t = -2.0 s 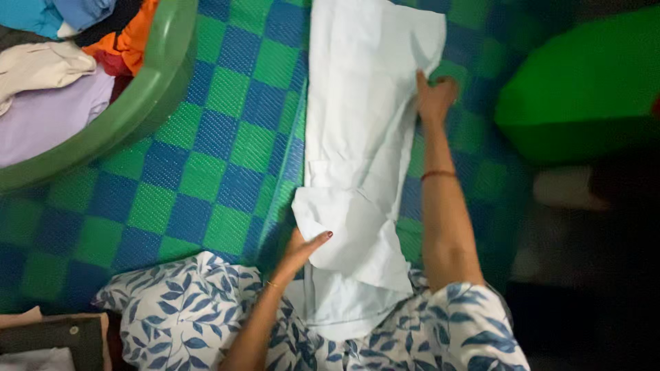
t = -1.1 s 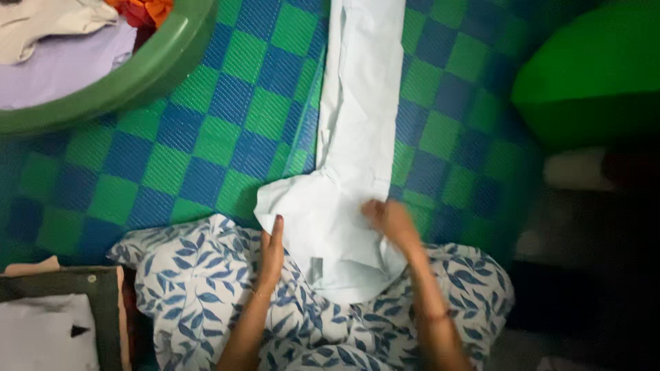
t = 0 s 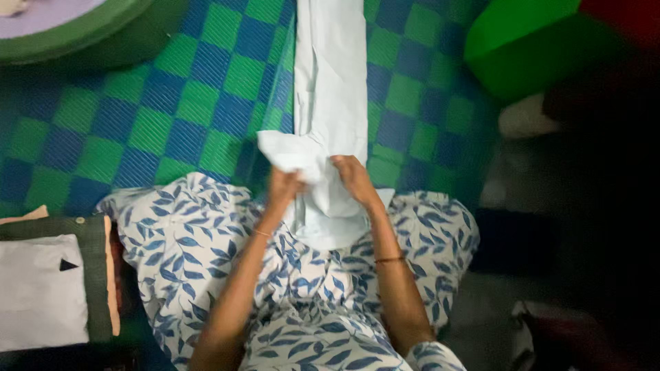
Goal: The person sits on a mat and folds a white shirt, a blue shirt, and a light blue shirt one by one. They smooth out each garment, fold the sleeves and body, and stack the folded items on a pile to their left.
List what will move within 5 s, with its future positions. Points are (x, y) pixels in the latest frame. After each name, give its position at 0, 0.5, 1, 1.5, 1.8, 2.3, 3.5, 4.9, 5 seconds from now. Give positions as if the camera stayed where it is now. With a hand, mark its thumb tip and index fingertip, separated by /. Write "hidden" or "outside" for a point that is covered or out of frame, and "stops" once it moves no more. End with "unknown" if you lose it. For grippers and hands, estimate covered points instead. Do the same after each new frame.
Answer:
pale blue collared shirt: (332, 115) (333, 117) (338, 115) (335, 110) (333, 111) (331, 116) (327, 123) (327, 142) (327, 145)
left hand: (301, 169)/(296, 155) (346, 220)/(348, 191) (310, 145)/(296, 123) (352, 143)/(363, 140) (346, 110)/(348, 101) (349, 109)/(343, 78) (323, 159)/(308, 131) (326, 133)/(341, 122) (310, 130)/(316, 117)
right hand: (338, 161)/(332, 155) (342, 125)/(339, 118) (354, 129)/(361, 136) (345, 196)/(347, 165) (351, 184)/(357, 171) (356, 186)/(358, 177) (351, 187)/(372, 178) (374, 79)/(374, 80) (369, 53)/(366, 57)

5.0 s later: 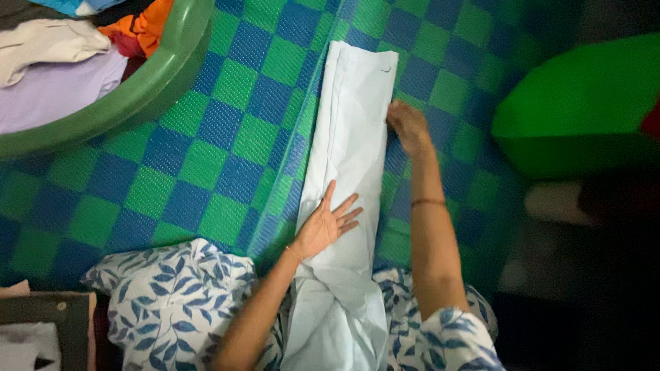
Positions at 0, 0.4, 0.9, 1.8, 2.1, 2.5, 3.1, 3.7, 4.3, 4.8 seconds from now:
pale blue collared shirt: (343, 211) (345, 205) (342, 243) (345, 230) (344, 239) (343, 236) (348, 219) (339, 224) (345, 229) (343, 247)
left hand: (326, 200)/(332, 180) (324, 186)/(339, 169) (327, 186)/(313, 167) (309, 172)/(310, 145) (295, 280)/(334, 271) (307, 263)/(313, 242) (325, 223)/(311, 199) (338, 274)/(340, 250) (322, 258)/(294, 234) (312, 261)/(295, 246)
right hand: (392, 105)/(388, 107) (383, 76)/(390, 74) (385, 200)/(384, 197) (393, 201)/(391, 172) (389, 301)/(364, 269) (387, 263)/(383, 240) (369, 229)/(381, 202) (353, 259)/(366, 239) (375, 257)/(392, 244) (392, 257)/(398, 252)

